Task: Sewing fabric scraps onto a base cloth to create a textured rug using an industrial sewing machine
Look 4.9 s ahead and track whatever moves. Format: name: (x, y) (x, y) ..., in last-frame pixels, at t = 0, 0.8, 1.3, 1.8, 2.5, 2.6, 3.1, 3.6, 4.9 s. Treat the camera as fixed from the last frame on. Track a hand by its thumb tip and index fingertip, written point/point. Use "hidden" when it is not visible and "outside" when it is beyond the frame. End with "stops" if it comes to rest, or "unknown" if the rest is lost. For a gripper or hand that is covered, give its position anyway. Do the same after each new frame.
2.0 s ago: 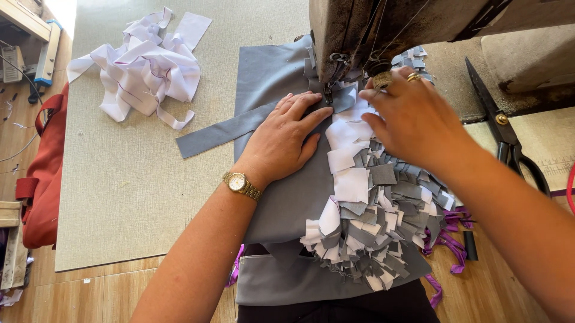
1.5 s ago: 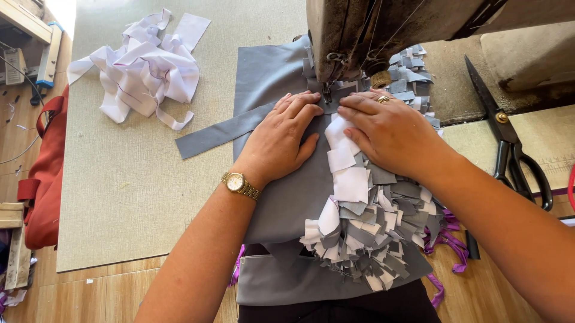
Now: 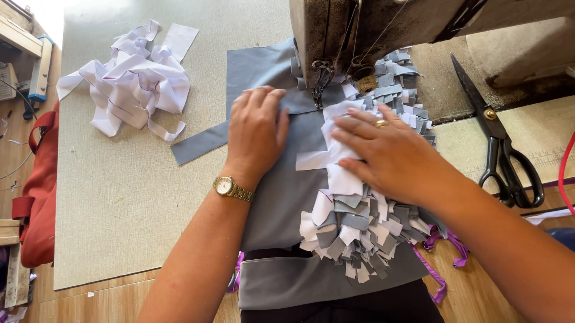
black tailor's scissors: (494, 127) (464, 195) (335, 173) (325, 164) (495, 138) (494, 129) (490, 121) stops
gray and white scrap rug on gray base cloth: (332, 157) (334, 158) (334, 158) (334, 158) (334, 158) (334, 158) (334, 158) (342, 175) (340, 154)
narrow gray fabric strip: (247, 126) (257, 111) (259, 109) (258, 109) (234, 138) (233, 142) (250, 291) (244, 312) (238, 168)
left hand: (289, 112)/(287, 98) (265, 103)/(265, 95) (263, 101)/(268, 99) (260, 103)/(264, 97) (260, 123)/(274, 116) (261, 134)/(273, 126) (270, 285)/(259, 285) (262, 286)/(255, 307) (240, 175)/(247, 147)
right hand: (341, 164)/(334, 128) (510, 245)/(478, 225) (378, 188)/(355, 217) (344, 183)/(346, 206) (475, 173)/(506, 178) (475, 171)/(506, 167) (411, 258)/(427, 240) (419, 265)/(410, 252) (351, 169)/(357, 122)

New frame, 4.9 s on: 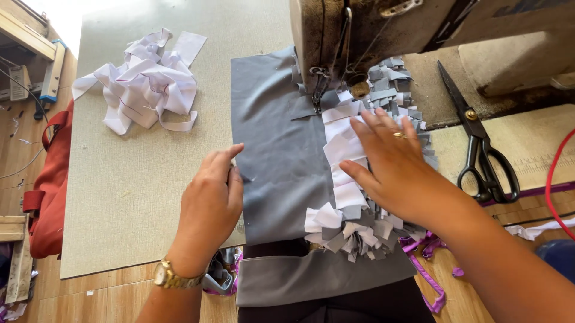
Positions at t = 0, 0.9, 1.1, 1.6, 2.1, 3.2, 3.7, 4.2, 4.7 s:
gray and white scrap rug on gray base cloth: (332, 154) (329, 152) (329, 152) (330, 150) (330, 151) (328, 150) (329, 149) (328, 143) (329, 144)
narrow gray fabric strip: (235, 165) (295, 124) (301, 130) (290, 127) (284, 129) (281, 125) (281, 119) (280, 114) (278, 111)
left hand: (236, 172)/(245, 146) (283, 119)/(283, 106) (290, 128)/(290, 115) (315, 150)/(321, 123) (312, 154)/(322, 126) (309, 151)/(314, 128) (308, 148)/(314, 126) (305, 139)/(309, 120) (304, 136)/(309, 119)
right hand: (341, 169)/(348, 125) (336, 119)/(341, 122) (339, 123)/(346, 121) (338, 118)/(344, 115) (346, 125)/(341, 116) (328, 154)/(336, 137) (330, 153)/(338, 135) (328, 145)/(337, 128) (330, 149)/(334, 125)

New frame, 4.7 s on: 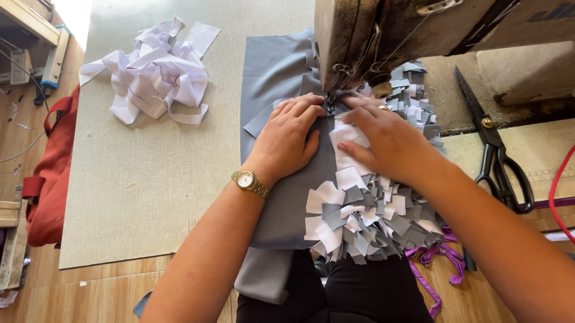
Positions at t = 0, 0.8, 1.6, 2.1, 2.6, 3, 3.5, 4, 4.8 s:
black tailor's scissors: (491, 135) (491, 135) (486, 151) (359, 203) (327, 157) (381, 203) (498, 161) (489, 149) (489, 149)
narrow gray fabric strip: (291, 107) (290, 104) (290, 106) (280, 99) (271, 99) (235, 92) (246, 290) (264, 283) (248, 271)
left hand: (315, 134)/(321, 117) (287, 109)/(282, 94) (275, 108)/(284, 97) (257, 93)/(256, 85) (254, 97)/(256, 87) (224, 96)/(236, 87) (227, 264)/(252, 276) (280, 252)/(265, 265) (260, 219)/(254, 214)
right hand: (343, 149)/(348, 124) (362, 219)/(359, 203) (491, 191)/(489, 177) (419, 224)/(379, 255) (356, 171)/(340, 198) (402, 243)/(411, 249) (479, 206)/(506, 204) (413, 263)/(424, 251) (407, 246)/(391, 230)

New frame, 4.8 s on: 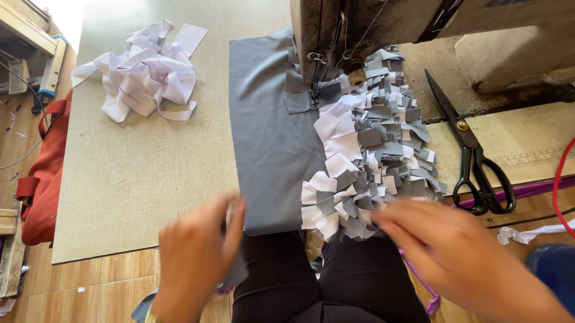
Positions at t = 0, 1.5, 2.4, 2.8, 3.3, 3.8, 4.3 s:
narrow gray fabric strip: (234, 260) (299, 127) (325, 111) (325, 110) (319, 110) (323, 107) (314, 106)
left hand: (245, 209)/(241, 206) (282, 126)/(284, 110) (316, 132)/(317, 111) (316, 145)/(317, 117) (313, 148)/(321, 119) (315, 154)/(320, 117) (319, 151)/(319, 115)
right hand: (386, 230)/(372, 216) (319, 122)/(323, 118) (339, 107)/(341, 105) (341, 125)/(330, 113) (328, 136)/(330, 138) (337, 135)/(326, 138) (322, 139)/(311, 110)

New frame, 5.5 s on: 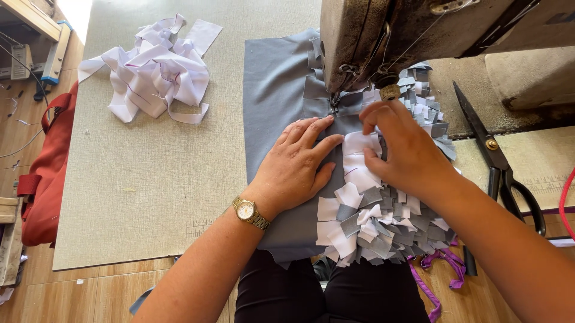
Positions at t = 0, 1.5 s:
left hand: (330, 166)/(338, 139) (329, 156)/(330, 129)
right hand: (367, 148)/(367, 135) (329, 161)/(347, 112)

